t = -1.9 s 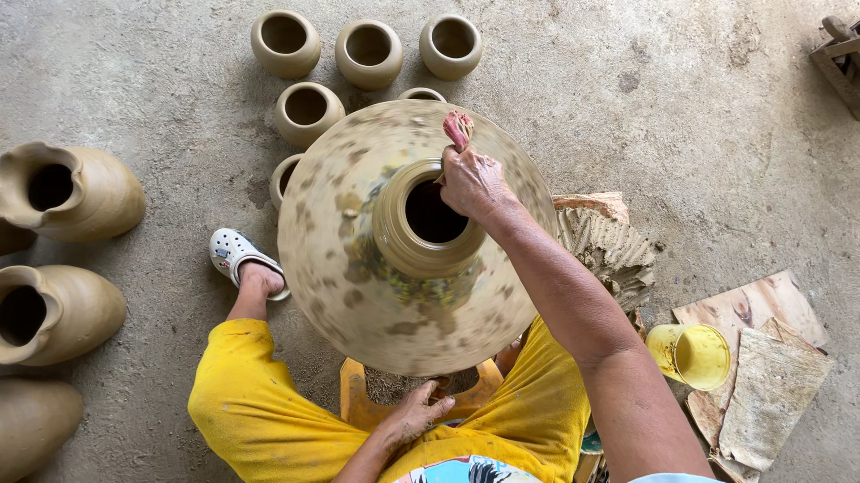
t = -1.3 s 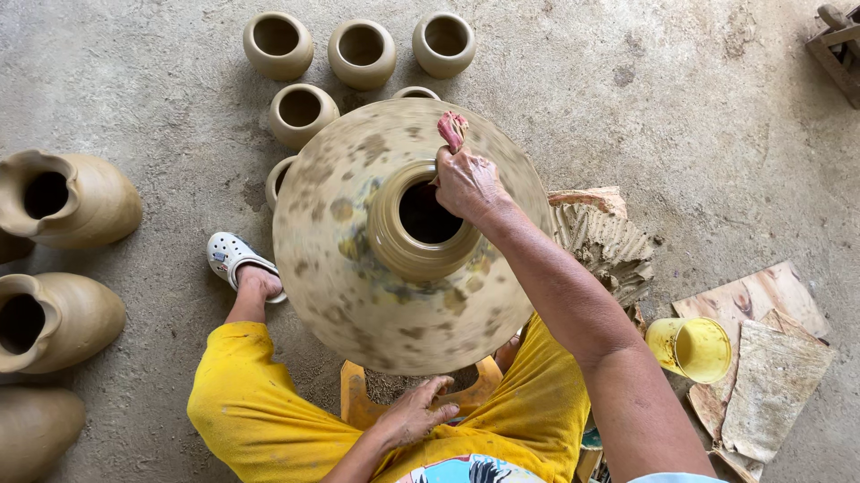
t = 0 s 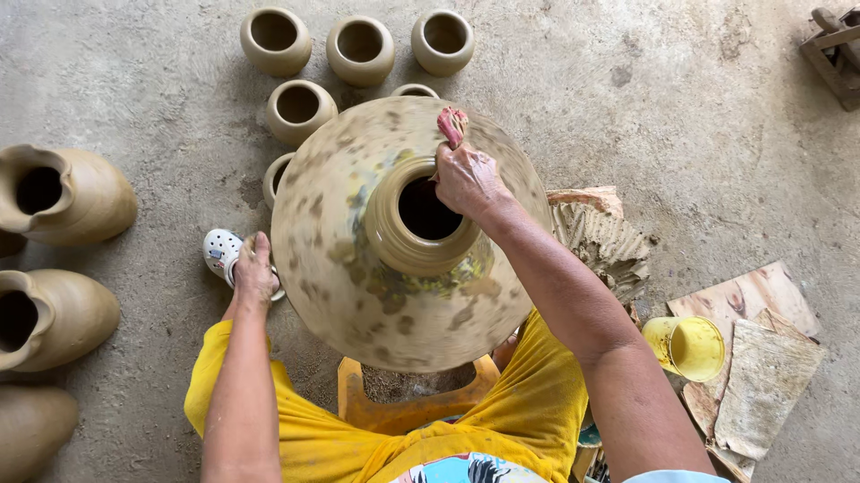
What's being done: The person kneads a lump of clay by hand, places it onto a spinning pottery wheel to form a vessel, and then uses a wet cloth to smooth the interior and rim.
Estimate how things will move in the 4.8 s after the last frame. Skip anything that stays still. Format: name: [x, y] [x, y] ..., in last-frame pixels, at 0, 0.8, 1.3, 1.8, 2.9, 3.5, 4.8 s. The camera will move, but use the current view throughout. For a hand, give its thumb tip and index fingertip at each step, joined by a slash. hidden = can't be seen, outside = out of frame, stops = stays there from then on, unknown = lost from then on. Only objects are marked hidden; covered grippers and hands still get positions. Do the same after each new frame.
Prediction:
left hand: [266, 238]/[252, 245] [288, 253]/[251, 260] [448, 395]/[443, 394] [445, 394]/[437, 392] [364, 346]/[369, 349] [310, 219]/[299, 208] [455, 402]/[444, 382]

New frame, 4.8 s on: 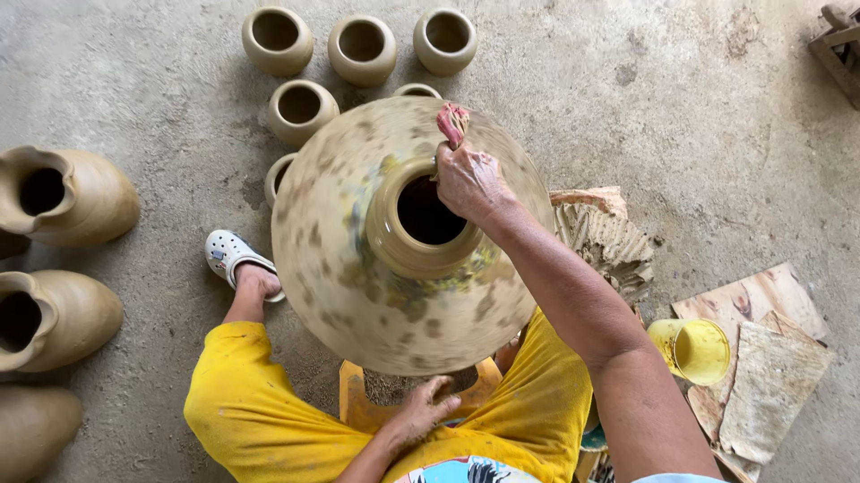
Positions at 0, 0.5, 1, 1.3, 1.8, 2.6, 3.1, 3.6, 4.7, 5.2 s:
left hand: [457, 400]/[445, 379] [300, 235]/[263, 212] [324, 303]/[291, 303] [263, 245]/[251, 249] [445, 394]/[444, 383] [341, 335]/[338, 336] [441, 384]/[441, 372] [312, 303]/[303, 302] [332, 272]/[330, 260] [431, 375]/[422, 370]

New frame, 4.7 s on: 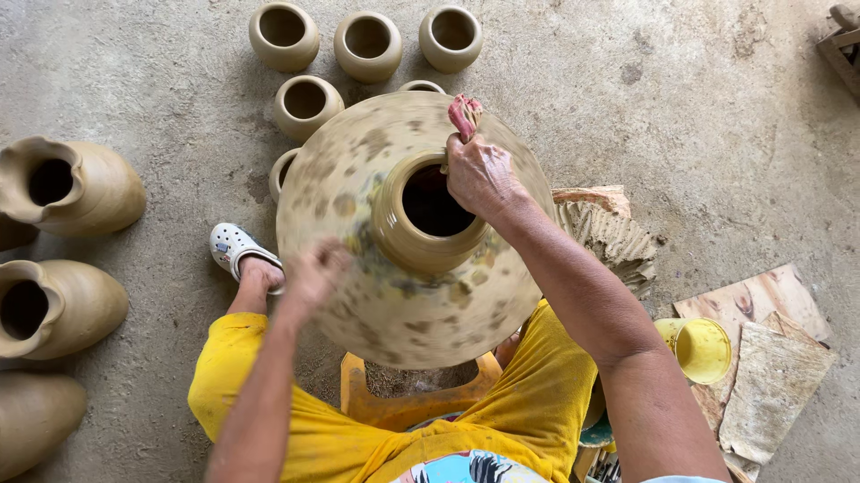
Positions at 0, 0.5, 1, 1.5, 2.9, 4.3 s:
left hand: [339, 265]/[338, 253] [435, 371]/[426, 366] [461, 395]/[452, 382] [460, 394]/[451, 383] [342, 228]/[331, 211] [455, 392]/[452, 380]

